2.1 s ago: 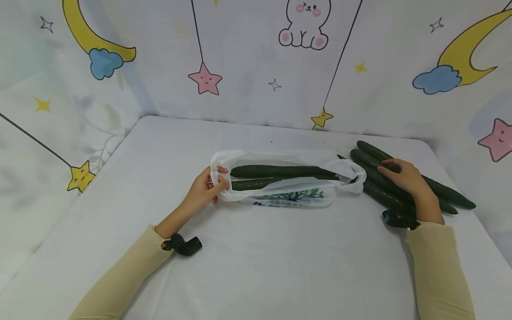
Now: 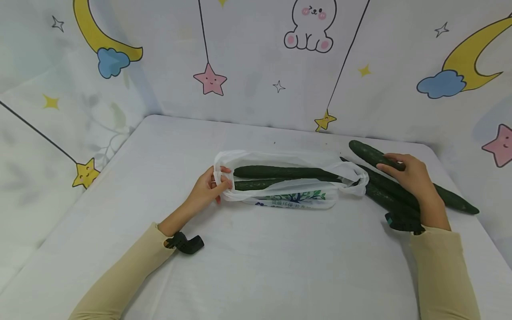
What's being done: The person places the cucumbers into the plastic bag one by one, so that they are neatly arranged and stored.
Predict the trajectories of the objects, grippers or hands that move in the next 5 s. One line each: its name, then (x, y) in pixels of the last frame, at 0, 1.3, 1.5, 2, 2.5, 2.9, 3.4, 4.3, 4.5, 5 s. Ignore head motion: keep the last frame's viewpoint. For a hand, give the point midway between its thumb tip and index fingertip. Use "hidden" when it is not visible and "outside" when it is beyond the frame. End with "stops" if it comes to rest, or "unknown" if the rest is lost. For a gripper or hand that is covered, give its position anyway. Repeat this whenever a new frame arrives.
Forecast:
dark green cucumber: (396, 171) (377, 166) (371, 169) (365, 175) (350, 178) (335, 179) (321, 179) (304, 173) (301, 171) (297, 166)
right hand: (385, 160) (365, 159) (358, 163) (343, 170) (328, 176) (316, 177) (300, 177) (286, 171) (283, 169) (278, 164)

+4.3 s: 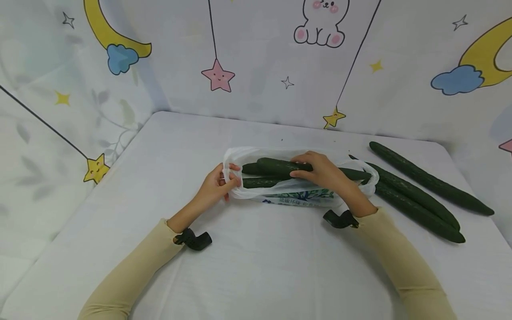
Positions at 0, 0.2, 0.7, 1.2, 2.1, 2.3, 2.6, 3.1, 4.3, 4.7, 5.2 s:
dark green cucumber: (313, 171) (310, 169) (306, 164) (294, 165) (290, 167) (291, 165) (293, 162) (297, 157) (295, 158) stops
right hand: (294, 169) (291, 167) (286, 161) (275, 162) (270, 164) (272, 162) (274, 160) (278, 157) (279, 156) (283, 156) (287, 161)

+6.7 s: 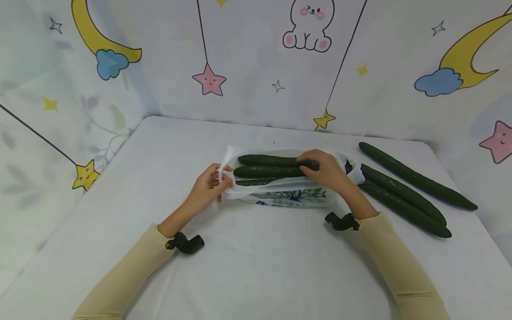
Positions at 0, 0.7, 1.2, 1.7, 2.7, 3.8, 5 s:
dark green cucumber: (399, 188) (399, 188) (399, 188) (399, 188) (397, 188) (394, 177) (386, 167)
right hand: (301, 166) (322, 163) (340, 162) (364, 159) (386, 178) (394, 174) (387, 167)

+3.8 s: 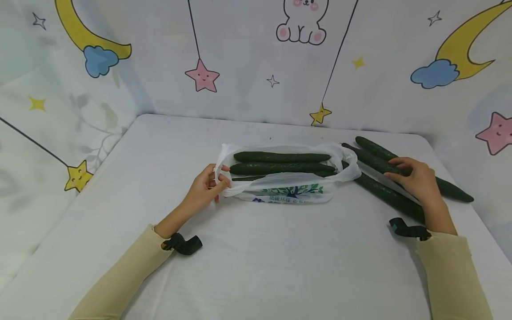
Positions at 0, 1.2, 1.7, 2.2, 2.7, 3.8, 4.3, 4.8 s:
dark green cucumber: (390, 172) (383, 162) (373, 163) (360, 164) (340, 164) (305, 164) (292, 162) (283, 159)
right hand: (391, 168) (384, 161) (371, 162) (357, 163) (338, 164) (302, 163) (291, 161) (281, 159)

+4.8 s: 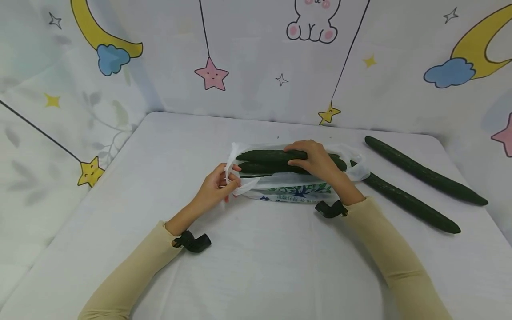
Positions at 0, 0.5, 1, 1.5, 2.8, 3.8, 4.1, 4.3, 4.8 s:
dark green cucumber: (403, 198) (403, 198) (403, 198) (403, 198) (403, 198) (403, 198) (401, 197) (402, 193) (402, 183)
right hand: (289, 158) (287, 156) (305, 156) (317, 158) (374, 164) (385, 188) (387, 187) (391, 185) (399, 179)

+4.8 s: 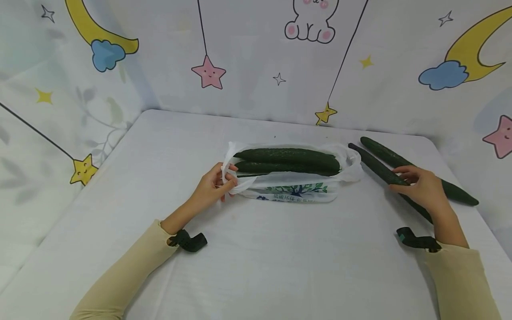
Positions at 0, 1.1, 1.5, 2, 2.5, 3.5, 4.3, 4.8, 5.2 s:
dark green cucumber: (397, 183) (390, 173) (383, 170) (372, 174) (358, 176) (327, 173) (303, 169) (290, 168) (287, 168)
right hand: (394, 179) (389, 170) (381, 170) (365, 171) (352, 175) (324, 175) (301, 171) (288, 171) (283, 172)

